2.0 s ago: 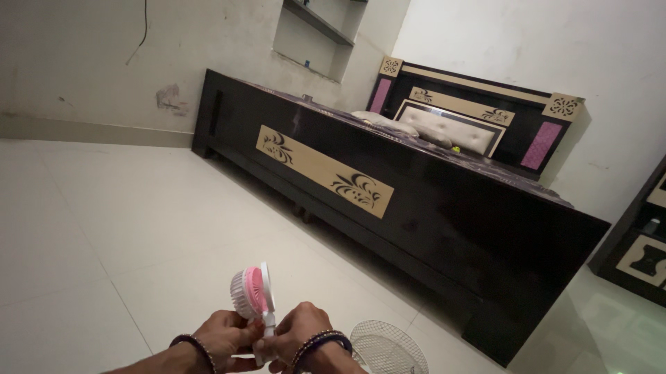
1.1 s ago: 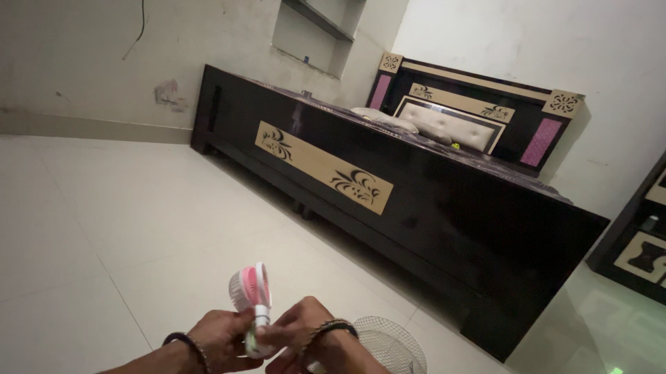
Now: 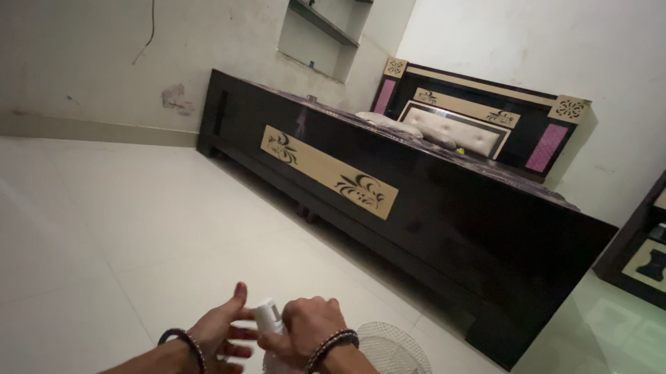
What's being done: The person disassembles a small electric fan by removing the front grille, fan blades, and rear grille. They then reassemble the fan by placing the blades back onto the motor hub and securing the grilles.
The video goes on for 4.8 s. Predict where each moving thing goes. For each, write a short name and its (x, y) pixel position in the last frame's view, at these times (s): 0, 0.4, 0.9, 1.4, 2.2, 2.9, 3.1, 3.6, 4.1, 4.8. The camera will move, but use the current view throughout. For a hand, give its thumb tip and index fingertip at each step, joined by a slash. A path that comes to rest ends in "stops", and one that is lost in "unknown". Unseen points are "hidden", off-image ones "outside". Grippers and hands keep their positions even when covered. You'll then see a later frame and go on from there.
white handheld fan body with green battery: (272, 338) (263, 347) outside outside outside outside outside outside outside outside
small pink fan grille: (271, 347) (278, 372) outside outside hidden hidden hidden hidden hidden hidden
white handheld fan front casing with ring: (275, 332) (278, 342) outside outside (223, 367) outside outside outside outside outside
left hand: (240, 286)/(259, 323) (265, 307)/(270, 323) (251, 331)/(252, 355) (234, 347)/(236, 362) (226, 352)/(233, 368) (229, 360)/(234, 372) (231, 358)/(236, 370) (234, 359)/outside outside outside
right hand: (264, 345)/(288, 336) (265, 328)/(286, 323) (250, 353)/(260, 365) (234, 361)/outside (231, 369)/outside (249, 367)/outside outside outside outside outside

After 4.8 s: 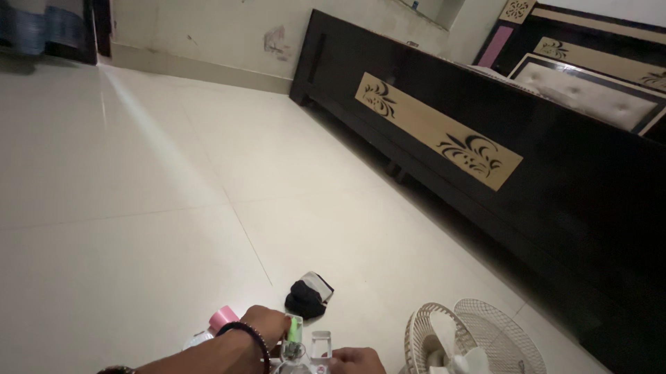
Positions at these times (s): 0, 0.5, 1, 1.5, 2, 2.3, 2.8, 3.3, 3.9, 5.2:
white handheld fan body with green battery: (292, 353) (284, 354) (296, 356) (288, 355) (258, 359) (262, 357) (274, 343) (296, 316) (316, 327) (327, 316)
small pink fan grille: hidden hidden hidden hidden outside (304, 373) (329, 351) (328, 350) (327, 349) (331, 337)
left hand: (291, 316)/(288, 331) (284, 323)/(284, 334) (295, 322)/(303, 330) (289, 319)/(294, 326) (260, 325)/(261, 326) (266, 318)/(266, 328) (257, 309)/(265, 308) (258, 309)/(261, 292) (284, 334)/(290, 325) (296, 332)/(310, 325)
right hand: (334, 361)/(330, 359) (331, 356)/(330, 355) (334, 361)/(334, 358) (345, 345)/(348, 336) outside/(296, 369) outside (337, 349)/(340, 347) (324, 333)/(320, 329) (358, 309)/(352, 307) (319, 331)/(317, 319)

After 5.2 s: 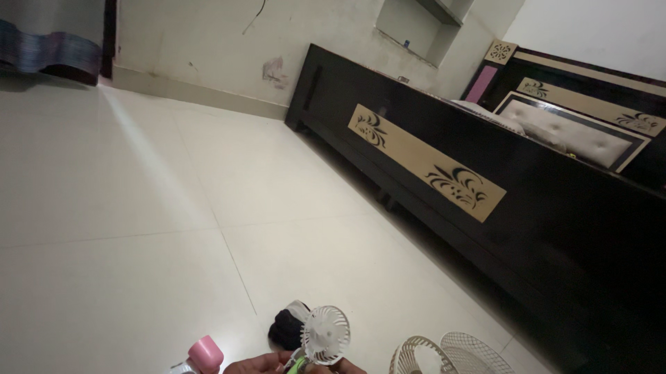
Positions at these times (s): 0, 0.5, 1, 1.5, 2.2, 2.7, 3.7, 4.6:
white handheld fan body with green battery: (314, 347) (311, 347) (309, 339) (311, 313) (319, 296) (320, 295) (318, 313) (319, 312)
small pink fan grille: (318, 370) outside outside outside stops
left hand: (282, 365)/(296, 356) (280, 365)/(293, 357) (281, 360)/(288, 350) (285, 332)/(294, 323) (292, 309)/(304, 304) (295, 307)/(304, 303) (289, 334)/(301, 320) (290, 333)/(300, 321)
right hand: (306, 363)/(304, 350) (307, 364)/(302, 344) (314, 368)/(313, 343) (328, 333)/(316, 326) (334, 309)/(319, 303) (324, 327)/(316, 307) (323, 346)/(313, 327) (323, 344)/(313, 326)

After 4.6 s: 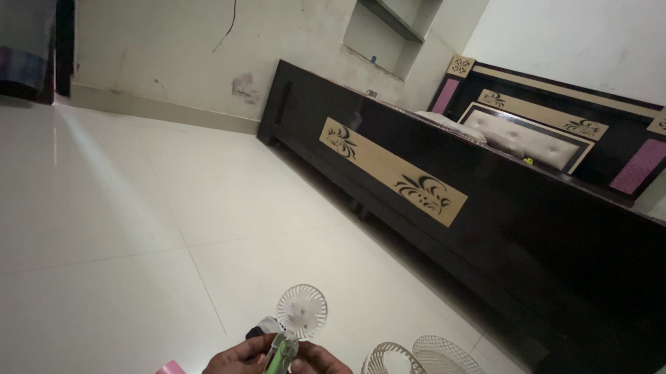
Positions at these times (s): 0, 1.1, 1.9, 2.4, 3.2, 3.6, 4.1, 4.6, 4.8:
white handheld fan body with green battery: (292, 330) (290, 331) (259, 324) (226, 321) (190, 324) (211, 322) stops
left hand: (265, 354)/(276, 341) (262, 357)/(272, 342) (246, 339)/(253, 334) (205, 352)/(216, 342) (195, 331)/(181, 335) outside outside outside outside
right hand: (296, 363)/(287, 344) (293, 351)/(289, 347) (267, 348)/(260, 334) (238, 350)/(233, 340) (260, 368)/(260, 360) outside outside outside outside

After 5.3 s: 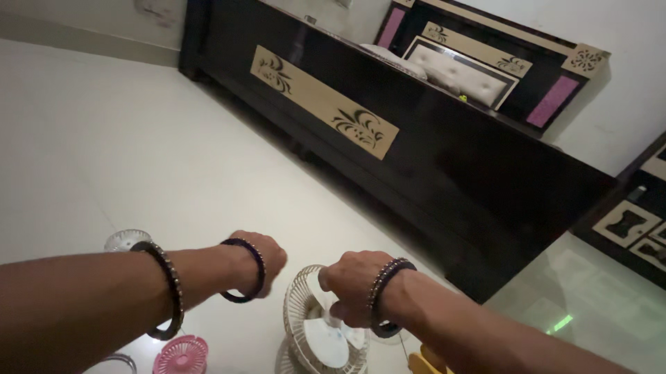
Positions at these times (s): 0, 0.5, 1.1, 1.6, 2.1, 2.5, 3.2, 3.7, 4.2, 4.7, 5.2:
black and grey cloth: (206, 277) (210, 276) (236, 234) (309, 253) (334, 313) (336, 318) (324, 336) (337, 314) (338, 320) (330, 328) (317, 331)
white table fan: (324, 320) (324, 320) (324, 320) (324, 320) (324, 320) (326, 317) (333, 307) (340, 312) (337, 313) (338, 314) (332, 312)
left hand: (255, 282)/(256, 276) (231, 261)/(230, 234) (241, 233)/(239, 221) (315, 249)/(317, 247) (296, 282)/(298, 261) (288, 304)/(278, 308) (313, 321)/(285, 304) (321, 311)/(294, 299) (310, 311)/(292, 292) (309, 317)/(306, 289) (301, 318)/(304, 280)
right hand: (332, 316)/(333, 296) (248, 285)/(252, 274) (260, 242)/(257, 229) (327, 242)/(323, 239) (345, 313)/(347, 300) (344, 313)/(349, 302) (333, 344)/(329, 327) (342, 313)/(345, 305) (348, 317)/(344, 312) (338, 321)/(329, 318) (332, 329)/(324, 318)

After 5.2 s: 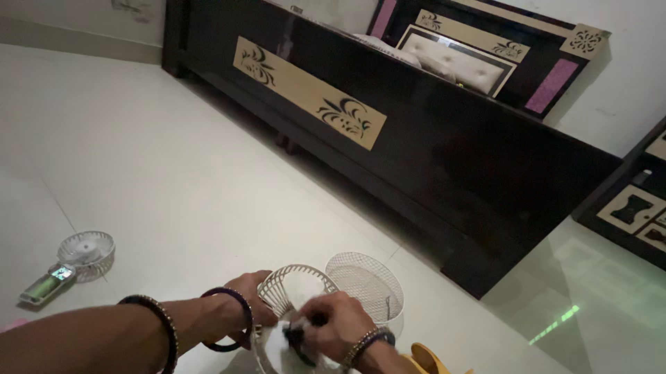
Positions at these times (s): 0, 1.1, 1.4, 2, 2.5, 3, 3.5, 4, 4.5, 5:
black and grey cloth: (299, 335) (289, 293) (289, 293) (275, 286) (286, 290) (268, 301) (334, 306) (327, 311) (318, 316) (311, 318)
white table fan: (298, 319) (293, 326) (284, 324) (266, 320) (281, 330) (281, 330) (295, 328) (292, 320) (294, 319) (288, 322)
left hand: (278, 323)/(283, 282) (280, 273)/(279, 283) (270, 273)/(269, 282) (259, 271)/(260, 275) (262, 277)/(264, 289) (262, 275)/(268, 274) (297, 354)/(299, 308) (297, 336)/(304, 315) (295, 337)/(304, 316) (291, 336)/(301, 314)
right hand: (310, 334)/(302, 322) (293, 297)/(300, 292) (291, 291)/(300, 288) (283, 288)/(285, 276) (287, 291)/(295, 279) (275, 315)/(277, 294) (341, 305)/(350, 292) (342, 310)/(333, 298) (325, 320)/(320, 309) (317, 325)/(316, 314)

